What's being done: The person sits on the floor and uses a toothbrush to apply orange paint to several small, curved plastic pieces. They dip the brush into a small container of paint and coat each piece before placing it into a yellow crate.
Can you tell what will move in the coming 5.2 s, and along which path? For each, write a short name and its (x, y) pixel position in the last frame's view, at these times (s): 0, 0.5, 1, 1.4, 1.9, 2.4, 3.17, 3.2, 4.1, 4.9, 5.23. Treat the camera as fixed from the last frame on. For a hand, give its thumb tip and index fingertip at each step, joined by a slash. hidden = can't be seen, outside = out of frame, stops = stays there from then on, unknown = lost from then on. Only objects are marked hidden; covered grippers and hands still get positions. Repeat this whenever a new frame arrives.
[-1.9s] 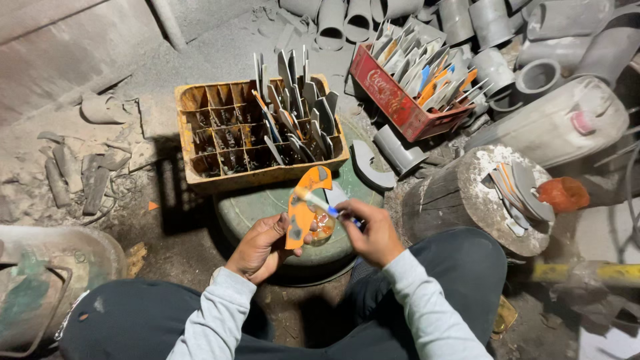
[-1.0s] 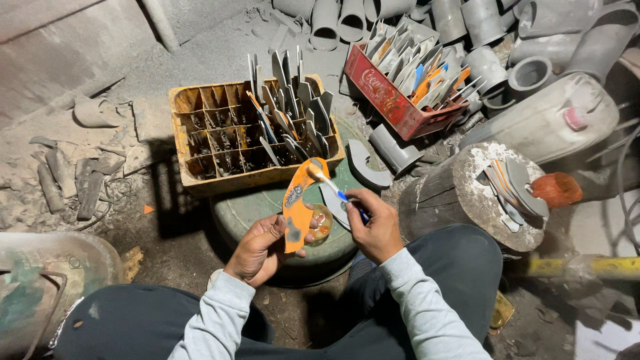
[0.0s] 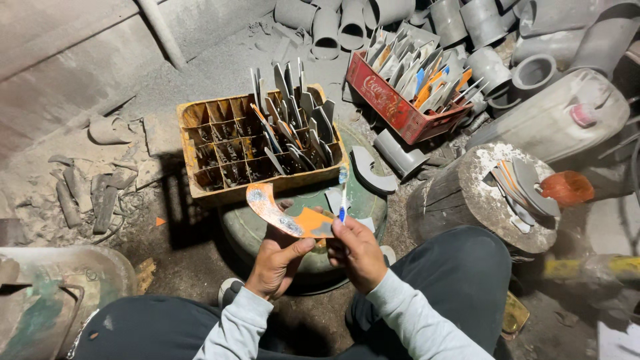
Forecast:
blue and white toothbrush: (343, 203) (357, 198) (363, 191) (371, 184) (323, 209) (327, 206) (342, 195) (338, 197) (363, 195) (363, 198) (330, 228)
curved orange plastic piece: (287, 221) (318, 236) (316, 240) (316, 196) (286, 200) (295, 210) (294, 207) (294, 208) (298, 206) (297, 225) (283, 217)
left hand: (309, 244)/(293, 202) (308, 265)/(310, 214) (306, 268)/(287, 196) (311, 239)/(310, 214) (300, 226)/(291, 190) (292, 232)/(313, 221) (289, 233)/(310, 214) (289, 233)/(310, 214) (333, 258)/(324, 219) (274, 249)/(279, 228) (263, 245)/(265, 224)
right hand: (338, 223)/(325, 221) (358, 213)/(363, 223) (365, 210)/(362, 215) (363, 199)/(363, 209) (327, 226)/(316, 219) (343, 222)/(335, 205) (352, 213)/(350, 203) (351, 214)/(348, 203) (352, 212)/(354, 229) (361, 214)/(370, 196) (343, 234)/(336, 221)

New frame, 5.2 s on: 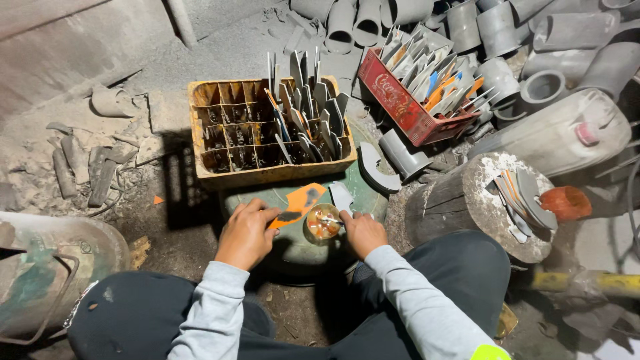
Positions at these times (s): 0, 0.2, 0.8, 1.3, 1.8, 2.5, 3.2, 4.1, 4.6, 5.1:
blue and white toothbrush: (338, 222) (337, 223) (345, 204) (357, 203) (363, 199) (356, 202) (343, 216) (336, 224) (339, 219) (350, 213)
curved orange plastic piece: (297, 206) (298, 208) (303, 205) (308, 208) (310, 208) (318, 211) (296, 201) (307, 211) (313, 216) (310, 209)
left hand: (275, 232)/(278, 211) (276, 233)/(280, 212) (285, 233)/(288, 215) (291, 235)/(292, 216) (292, 235)/(294, 216) (302, 237)/(300, 221) (281, 230)/(281, 212) (287, 242)/(289, 224) (291, 239)/(291, 228) (295, 236)/(294, 216)
right hand: (351, 229)/(345, 216) (351, 226)/(340, 212) (359, 226)/(354, 208) (372, 219)/(366, 205) (378, 218)/(371, 201) (369, 220)/(365, 205) (355, 226)/(354, 215) (357, 234)/(352, 221) (356, 232)/(352, 217) (366, 228)/(360, 212)

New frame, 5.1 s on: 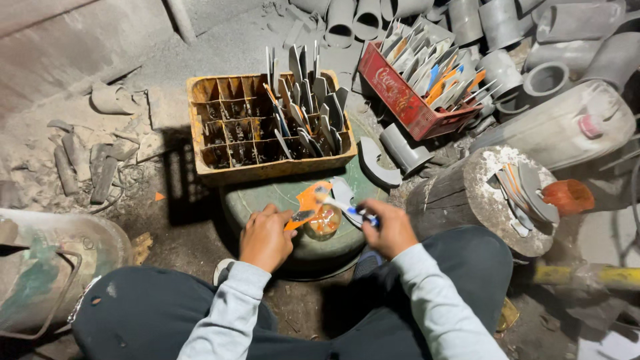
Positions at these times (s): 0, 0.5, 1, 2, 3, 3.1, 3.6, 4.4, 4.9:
blue and white toothbrush: (348, 209) (363, 195) (357, 205) (339, 208) (350, 136) (341, 122) (281, 103) (359, 185) (362, 201)
curved orange plastic piece: (308, 206) (311, 209) (312, 207) (316, 210) (324, 190) (316, 178) (289, 135) (279, 148) (279, 148)
left hand: (293, 233)/(292, 213) (298, 238)/(296, 219) (296, 237)/(296, 216) (297, 239)/(297, 220) (328, 241)/(298, 180) (316, 233)/(260, 163) (284, 194)/(237, 158) (282, 195)/(252, 164) (294, 208)/(273, 182)
right hand: (363, 223)/(358, 208) (380, 207)/(374, 194) (374, 220)/(369, 203) (362, 220)/(355, 207) (333, 166)/(328, 159) (327, 150)/(323, 143) (284, 133)/(285, 124) (349, 206)/(350, 192) (355, 224)/(362, 210)

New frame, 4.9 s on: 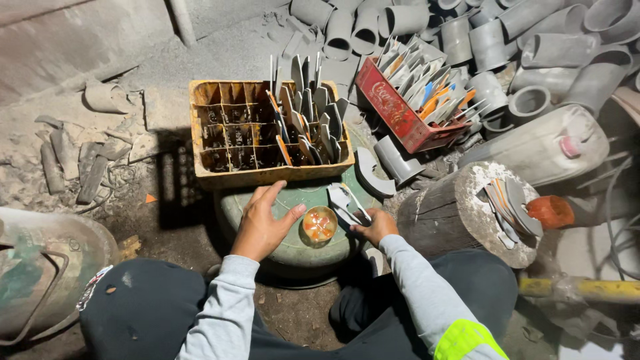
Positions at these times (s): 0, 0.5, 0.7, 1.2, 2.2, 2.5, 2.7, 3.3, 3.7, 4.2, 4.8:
blue and white toothbrush: (360, 206) (373, 207) (360, 208) (339, 225) (346, 209) (342, 211) (340, 211) (350, 214) (343, 219) (345, 211) (340, 215)
curved pale grey plastic piece: (343, 203) (339, 199) (326, 188) (289, 169) (306, 198) (311, 199) (314, 201) (307, 195) (303, 195) (309, 199) (306, 200)
left hand: (302, 208)/(280, 183) (338, 227)/(338, 223) (329, 219)/(330, 216) (291, 195)/(283, 185) (286, 196)/(307, 205) (291, 198)/(312, 207) (294, 200)/(313, 211) (284, 195)/(306, 206) (280, 194)/(302, 205) (289, 197)/(308, 210) (282, 193)/(305, 209)
right hand: (353, 228)/(359, 215) (349, 235)/(348, 220) (339, 233)/(342, 212) (353, 234)/(351, 225) (360, 218)/(360, 209) (358, 222)/(353, 213) (360, 222)/(356, 211) (371, 226)/(368, 214) (366, 229)/(361, 216) (372, 225)/(365, 214) (354, 230)/(352, 219)

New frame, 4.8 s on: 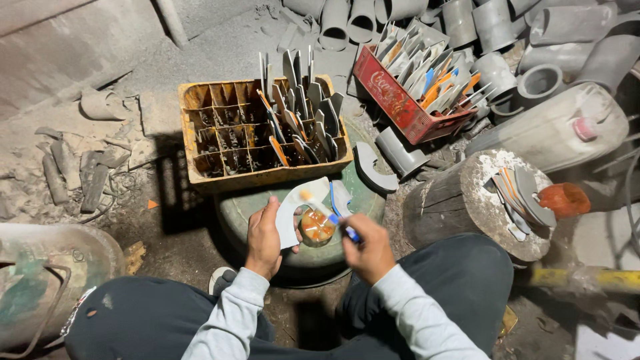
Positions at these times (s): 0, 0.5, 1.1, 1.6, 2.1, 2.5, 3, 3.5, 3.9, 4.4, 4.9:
blue and white toothbrush: (332, 217) (357, 203) (380, 186) (350, 200) (335, 229) (348, 233) (321, 224) (343, 211) (320, 239) (327, 237) (324, 222)
curved pale grey plastic piece: (291, 205) (290, 200) (323, 210) (322, 227) (299, 213) (298, 210) (289, 206) (288, 210) (298, 215) (300, 217) (289, 211)
small clear cup of orange paint: (317, 226) (317, 226) (317, 226) (317, 226) (317, 226) (336, 240) (308, 227) stops
left hand: (271, 197)/(296, 212) (269, 200)/(293, 209) (330, 248)/(318, 243) (293, 257)/(305, 227) (280, 246)/(284, 219) (282, 242)/(283, 217) (280, 238)/(277, 212) (273, 242)/(273, 216) (273, 245)/(281, 224) (276, 247)/(287, 223) (269, 240)/(274, 213)
right hand: (347, 233)/(344, 221) (365, 219)/(365, 211) (374, 202)/(369, 216) (358, 209)/(358, 219) (347, 237)/(345, 227) (360, 234)/(363, 237) (332, 233)/(331, 232) (354, 227)/(350, 225) (347, 242)/(341, 232) (355, 244)/(350, 231) (341, 231)/(333, 221)

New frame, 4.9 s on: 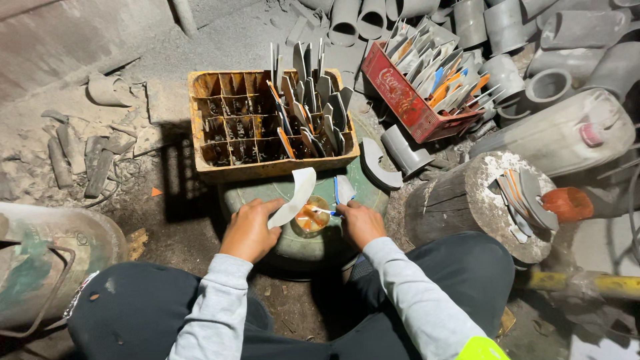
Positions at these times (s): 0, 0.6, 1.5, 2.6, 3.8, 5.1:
blue and white toothbrush: (329, 212) (356, 203) (350, 195) (342, 199) (381, 170) (393, 155)
curved pale grey plastic piece: (297, 199) (298, 203) (311, 209) (313, 209) (283, 148) hidden
left hand: (276, 227)/(282, 201) (273, 229)/(282, 207) (279, 232)/(294, 209) (284, 231)/(297, 208) (261, 133)/(259, 136) (306, 119)/(316, 101)
right hand: (346, 222)/(339, 212) (368, 213)/(364, 213) (371, 208)/(368, 199) (361, 214)/(359, 203) (391, 180)/(388, 176) (402, 166)/(400, 160)

